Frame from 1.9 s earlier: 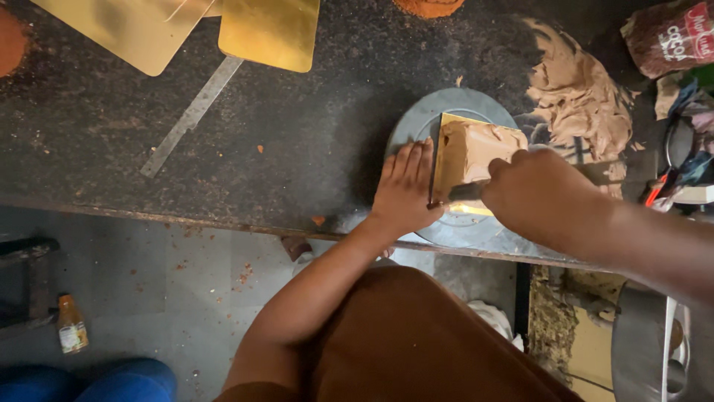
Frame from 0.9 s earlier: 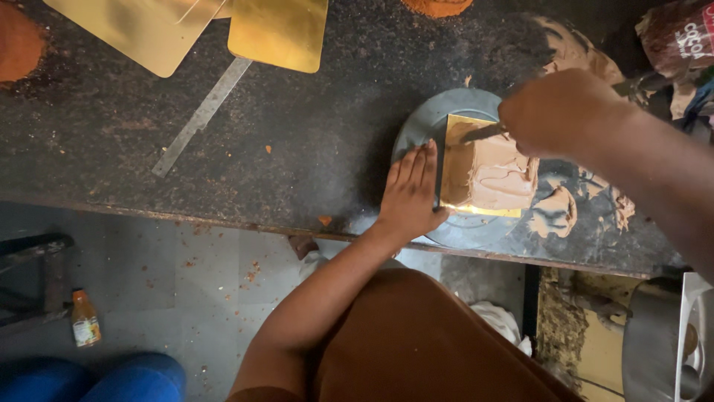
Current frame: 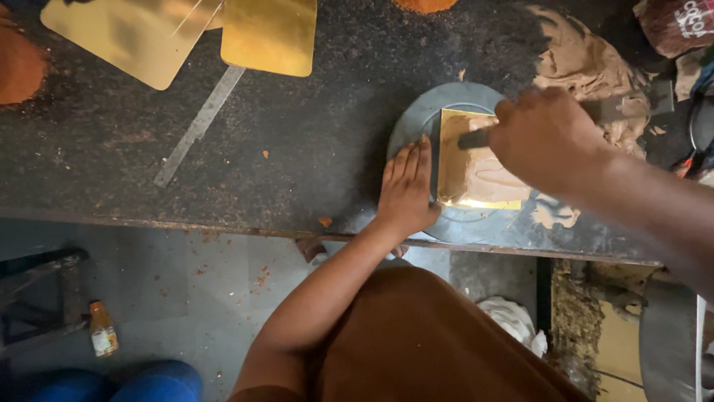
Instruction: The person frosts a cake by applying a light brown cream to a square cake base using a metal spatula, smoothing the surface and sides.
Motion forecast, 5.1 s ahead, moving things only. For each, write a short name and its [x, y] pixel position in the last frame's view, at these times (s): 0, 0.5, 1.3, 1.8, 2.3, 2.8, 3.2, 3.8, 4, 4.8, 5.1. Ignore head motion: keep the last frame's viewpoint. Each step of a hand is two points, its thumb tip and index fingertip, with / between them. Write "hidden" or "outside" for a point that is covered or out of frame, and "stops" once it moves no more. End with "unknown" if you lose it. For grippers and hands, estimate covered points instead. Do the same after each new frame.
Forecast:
metal icing spatula: [480, 138] [488, 99] [477, 174] [477, 170] [482, 128] [487, 134] [477, 183] [600, 126] [591, 212] [580, 212] [534, 249]
left hand: [435, 203]/[422, 137] [437, 199]/[421, 133] [429, 194]/[423, 133] [432, 195]/[426, 132] [431, 199]/[423, 136] [434, 200]/[423, 134] [431, 195]/[425, 134] [379, 198]/[372, 175] [345, 213]/[336, 189] outside outside
right hand: [535, 156]/[526, 143] [535, 103]/[534, 97] [528, 177]/[526, 173] [534, 182]/[516, 171] [534, 140]/[528, 136] [527, 135]/[523, 125] [521, 183]/[519, 180] [628, 176]/[621, 159] [596, 253]/[601, 218] [571, 232]/[577, 220] [545, 270]/[534, 248]

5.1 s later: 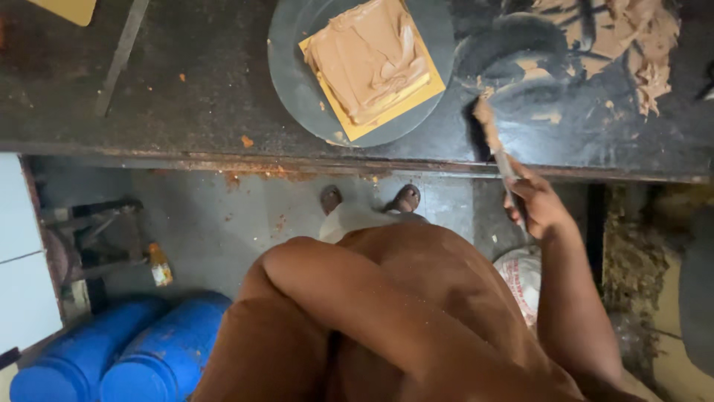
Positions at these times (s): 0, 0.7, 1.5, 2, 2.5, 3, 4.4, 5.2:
metal icing spatula: [501, 160] [504, 176] [554, 141] [539, 166] [575, 149] [515, 148] [399, 89] [277, 17]
square frosted cake on gold board: [369, 63] [369, 63] [375, 59] [379, 59] [372, 58] [370, 58] [371, 61] [314, 51]
left hand: [513, 349]/[584, 344] [325, 124]/[283, 88] [335, 125]/[325, 104] [348, 124]/[335, 106] [333, 116]/[323, 98] [318, 94]/[274, 72] [354, 126]/[308, 80] [323, 125]/[286, 53]
right hand: [510, 183]/[504, 160] [511, 202]/[518, 187] [545, 173]/[550, 154] [547, 201]/[547, 197] [561, 184]/[560, 174] [521, 182]/[524, 163] [435, 124]/[422, 105] [304, 20]/[308, 12]

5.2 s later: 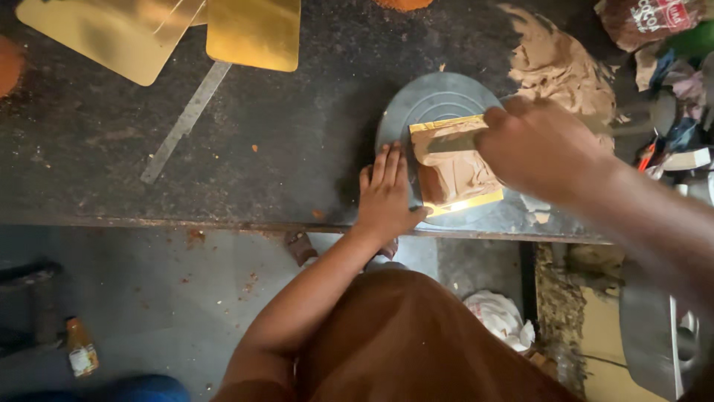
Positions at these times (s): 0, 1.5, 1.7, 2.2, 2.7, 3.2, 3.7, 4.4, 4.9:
metal icing spatula: [463, 142] [443, 136] [447, 172] [449, 166] [448, 183] [450, 162] [451, 133] [443, 163] [442, 182]
left hand: [425, 212]/[400, 150] [423, 210]/[399, 147] [422, 209]/[399, 144] [416, 211]/[401, 138] [413, 211]/[401, 136] [412, 210]/[402, 140] [411, 210]/[401, 139] [406, 207]/[397, 132] [391, 201]/[380, 172]
right hand: [502, 152]/[496, 144] [486, 131]/[487, 127] [493, 168]/[491, 160] [492, 180]/[486, 174] [494, 193]/[480, 180] [492, 159]/[489, 155] [493, 136]/[492, 132] [501, 168]/[476, 160] [491, 188]/[483, 182]

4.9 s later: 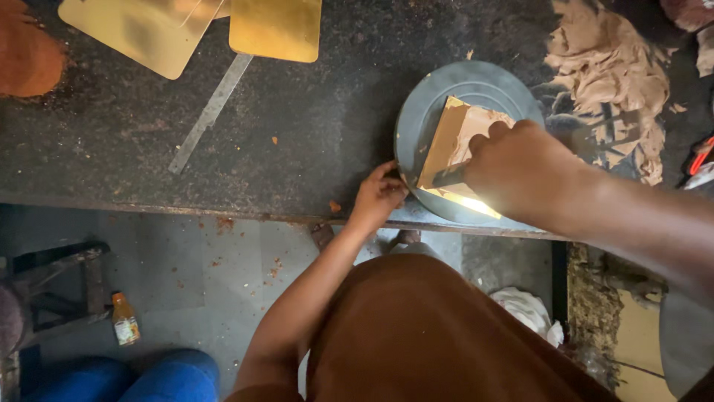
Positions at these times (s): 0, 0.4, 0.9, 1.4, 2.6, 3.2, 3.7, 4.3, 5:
metal icing spatula: [454, 176] [451, 175] [458, 91] [636, 158] [514, 184] [473, 164] [444, 162] [431, 105] [450, 175]
round gray cake turntable: [471, 143] [470, 142] [464, 137] [463, 141] [462, 137] stops
square frosted cake on gold board: [469, 153] [463, 152] [468, 152] [485, 146] [478, 148] [456, 143] [448, 140] [451, 138] [454, 137]
left hand: [406, 193]/[396, 163] [405, 176]/[391, 147] [413, 180]/[387, 144] [422, 208]/[385, 150] [426, 201]/[382, 167] [432, 199]/[390, 157] [430, 199]/[387, 155] [430, 199]/[384, 157] [424, 196]/[379, 148]
right hand: [506, 184]/[498, 177] [499, 183]/[493, 177] [517, 110]/[497, 89] [632, 186]/[642, 179] [555, 212]/[546, 194] [515, 176]/[507, 167] [494, 166]/[486, 158] [481, 105]/[477, 100] [492, 167]/[492, 166]

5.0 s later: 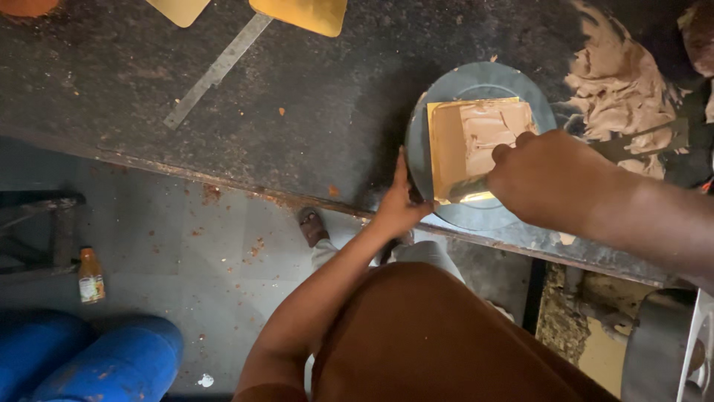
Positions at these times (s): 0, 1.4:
right hand: [522, 186]/[521, 185] [525, 201]/[524, 198]

